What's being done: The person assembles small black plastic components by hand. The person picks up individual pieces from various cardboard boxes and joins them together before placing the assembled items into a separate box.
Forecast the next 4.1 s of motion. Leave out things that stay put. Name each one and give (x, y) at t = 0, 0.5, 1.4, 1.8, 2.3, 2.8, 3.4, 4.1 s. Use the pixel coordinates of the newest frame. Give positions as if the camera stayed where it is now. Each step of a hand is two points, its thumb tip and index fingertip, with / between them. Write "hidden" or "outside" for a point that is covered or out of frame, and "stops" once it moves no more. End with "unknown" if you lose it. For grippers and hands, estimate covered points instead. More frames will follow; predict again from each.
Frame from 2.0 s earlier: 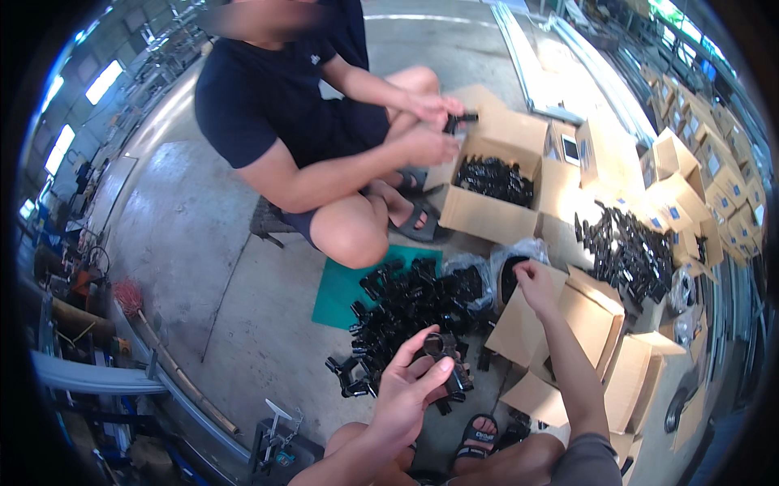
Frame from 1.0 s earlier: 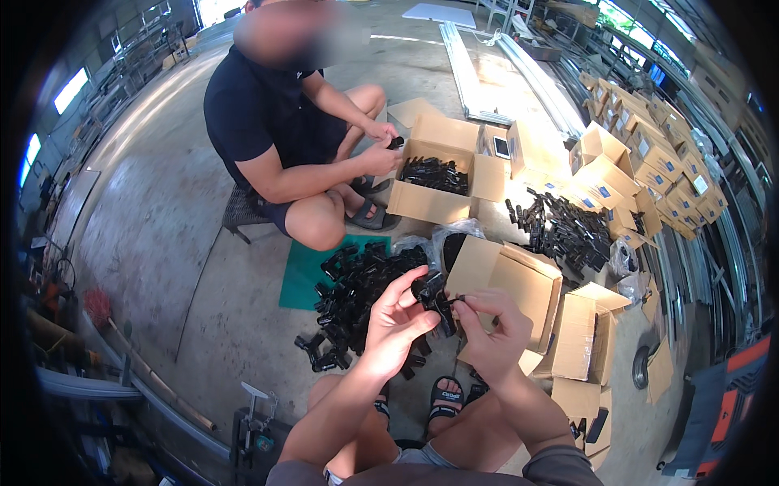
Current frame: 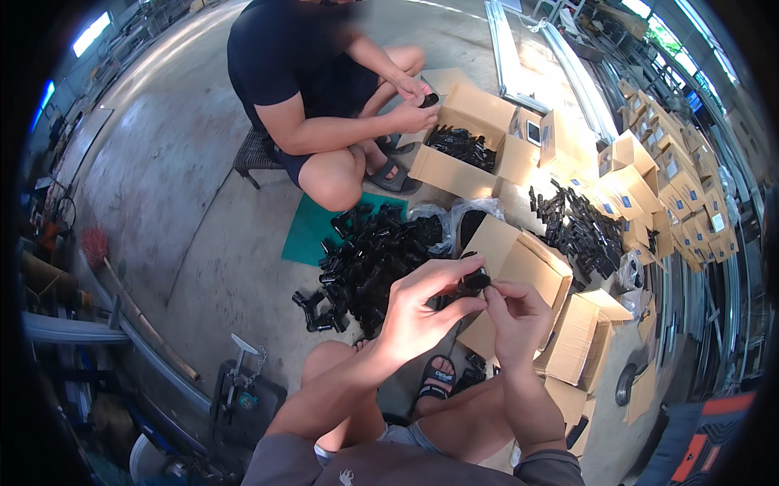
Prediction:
black pipe joint clamp: (470, 282) (476, 280) (464, 274) (455, 262) (452, 259) (457, 265) (395, 241) (390, 242)
left hand: (476, 302)/(477, 258) (481, 305)/(481, 257) (456, 280)/(463, 272) (442, 270)/(447, 259) (444, 278)/(440, 256) (451, 281)/(446, 261) (379, 242)/(390, 239) (372, 241)/(384, 240)
right hand: (487, 293)/(493, 286) (491, 291)/(492, 285) (475, 276)/(467, 273) (465, 270)/(459, 268) (463, 261)/(461, 250) (472, 260)/(463, 256) (453, 228)/(454, 229) (430, 247)/(427, 244)

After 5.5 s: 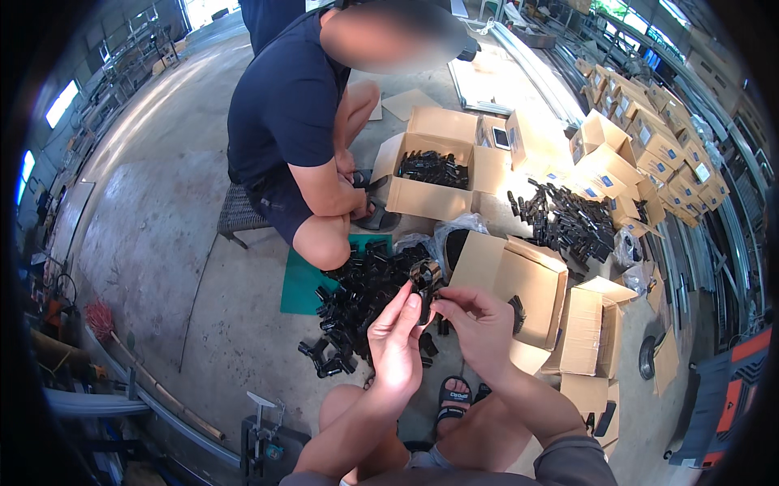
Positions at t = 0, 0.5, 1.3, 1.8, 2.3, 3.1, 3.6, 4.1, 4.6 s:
black pipe joint clamp: (425, 284) (440, 284) (454, 288) (458, 290) (454, 288) (447, 287) (448, 289) (449, 288) (484, 301)
small black nut: (436, 298) (451, 299) hidden hidden hidden (457, 304) hidden hidden hidden
left hand: (412, 300)/(409, 280) (430, 308)/(422, 284) (446, 310)/(435, 286) (446, 313)/(438, 289) (446, 311)/(437, 288) (438, 309)/(431, 285) (425, 289)/(451, 289) (426, 293)/(443, 294) (475, 317)/(468, 297)
right hand: (440, 304)/(441, 292) (453, 307)/(456, 295) (466, 302)/(464, 305) (460, 310)/(462, 311) (459, 310)/(462, 308) (460, 307)/(464, 306) (475, 304)/(475, 294) (462, 307)/(469, 292) (494, 300)/(482, 292)

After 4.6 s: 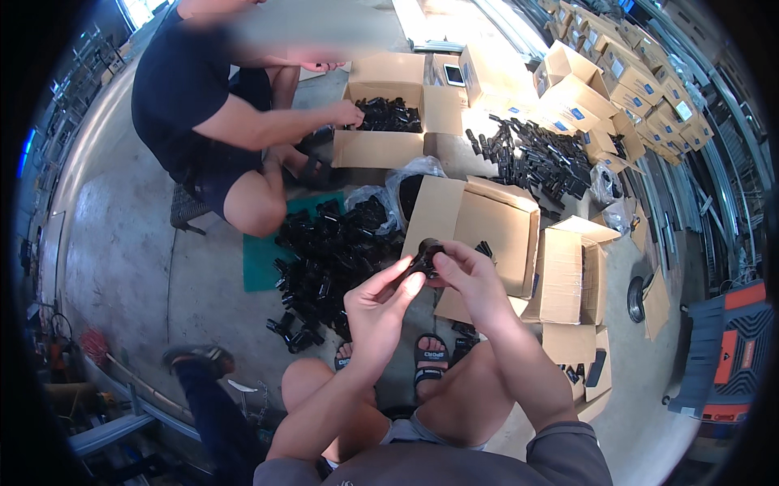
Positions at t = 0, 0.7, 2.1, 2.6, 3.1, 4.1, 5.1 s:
black pipe joint clamp: (426, 259) (434, 271) (404, 278) (408, 266) (407, 267) (419, 269) (428, 271)
left hand: (416, 279)/(407, 255) (425, 290)/(419, 259) (415, 304)/(400, 251) (413, 296)/(392, 277) (409, 298)/(392, 281) (413, 299)/(402, 282) (428, 304)/(415, 278)
right hand: (437, 256)/(425, 248) (440, 279)/(451, 242) (426, 287)/(424, 273) (424, 282)/(423, 270) (423, 284)/(422, 268) (430, 271)/(432, 245) (437, 271)/(439, 246)

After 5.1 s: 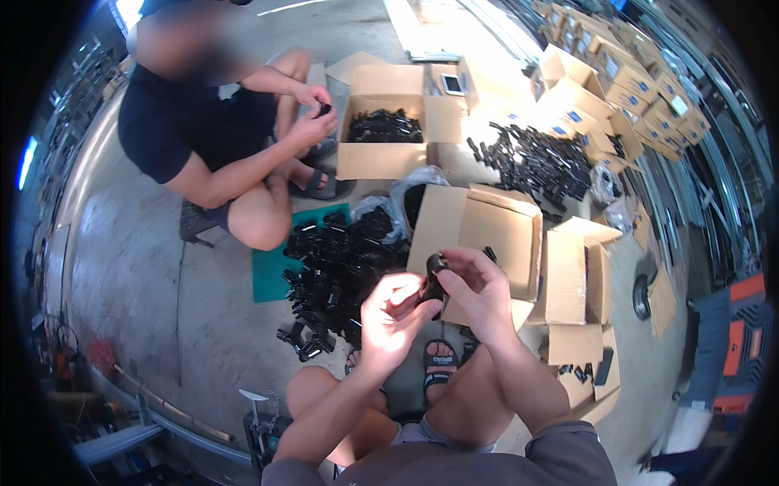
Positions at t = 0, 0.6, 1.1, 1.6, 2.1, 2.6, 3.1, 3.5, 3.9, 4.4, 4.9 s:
black pipe joint clamp: hidden hidden (489, 254) (481, 261) (481, 247) (420, 293) (396, 290) (395, 278) (405, 291) (401, 289) (401, 300)
left hand: (435, 307)/(423, 282) (427, 321)/(422, 291) (430, 325)/(430, 296) (427, 331)/(427, 299) (422, 307)/(416, 279) (403, 289)/(429, 289) (401, 298)/(402, 275) (390, 295)/(392, 271) (399, 301)/(401, 286) (409, 319)/(401, 283) (413, 326)/(396, 269)
right hand: (443, 275)/(444, 252) (489, 340)/(490, 336) (492, 252)/(498, 249) (483, 263)/(491, 255) (479, 251)/(482, 240) (438, 281)/(434, 258) (414, 289)/(400, 271) (414, 277)/(413, 261) (416, 289)/(400, 261) (408, 304)/(406, 265) (410, 312)/(406, 270)

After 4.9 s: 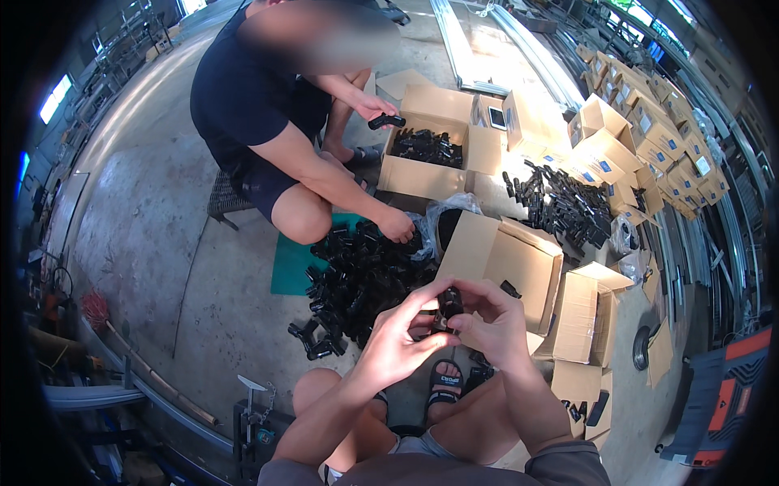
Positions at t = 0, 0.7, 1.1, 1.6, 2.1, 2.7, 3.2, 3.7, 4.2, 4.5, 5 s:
black pipe joint clamp: (446, 310) (440, 330) (443, 328) (427, 319) (406, 293) (398, 284) (422, 297) (428, 286) (404, 295) (377, 288) (392, 284)
small black bolt: hidden hidden hidden hidden (424, 211) (418, 278) hidden hidden hidden hidden hidden
left hand: (452, 336)/(448, 280) (449, 353)/(450, 307) (459, 347)/(452, 305) (438, 339)/(428, 298) (422, 310)/(403, 271) (420, 309)/(385, 252) (441, 314)/(424, 267) (436, 310)/(405, 259) (393, 300)/(405, 292) (367, 289)/(380, 285) (377, 283)/(388, 279)
right hand: (450, 323)/(454, 282) (487, 238)/(482, 230) (452, 237)/(452, 236) (444, 240)/(441, 237) (427, 216)/(427, 211) (429, 285)/(421, 275) (444, 292)/(440, 284) (438, 288)/(430, 287) (416, 293)/(413, 281) (429, 238)/(430, 236) (414, 251)/(413, 252)

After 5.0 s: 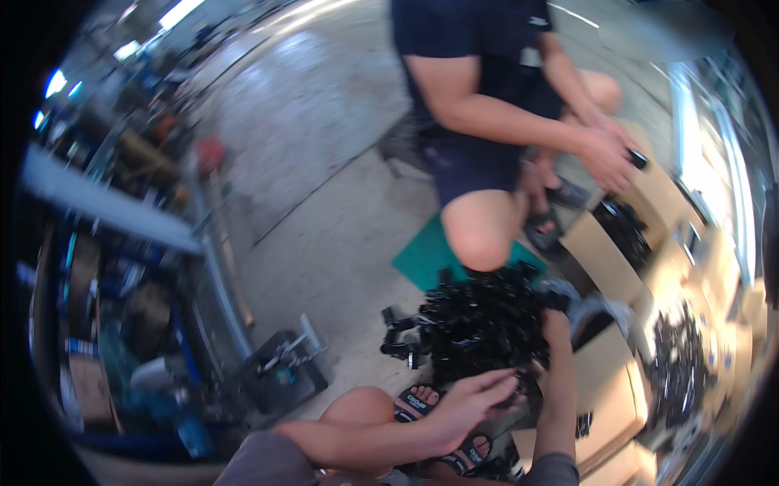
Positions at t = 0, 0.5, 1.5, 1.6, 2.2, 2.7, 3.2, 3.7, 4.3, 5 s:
black pipe joint clamp: (525, 386) (566, 369) hidden hidden (556, 404) (564, 436) (571, 436) (571, 441) (572, 429) (563, 440)
small black nut: hidden hidden hidden hidden (571, 423) (561, 447) (563, 449) hidden hidden hidden
left hand: (514, 379)/(524, 372) (549, 388)/(561, 380) (516, 371)/(532, 359) (525, 376)/(541, 364) (532, 415)/(555, 393) (542, 447)/(566, 422) (547, 456)/(570, 418) (545, 459)/(570, 423) (547, 446)/(569, 416) (547, 445)/(567, 435)
right hand: (550, 319)/(548, 318) (562, 313)/(562, 306) (551, 295)/(554, 287) (558, 302)/(561, 294) (576, 429)/(588, 417) (555, 458)/(570, 449) (566, 456)/(573, 448) (558, 456)/(569, 449) (597, 459)/(577, 449) (557, 463)/(579, 457)

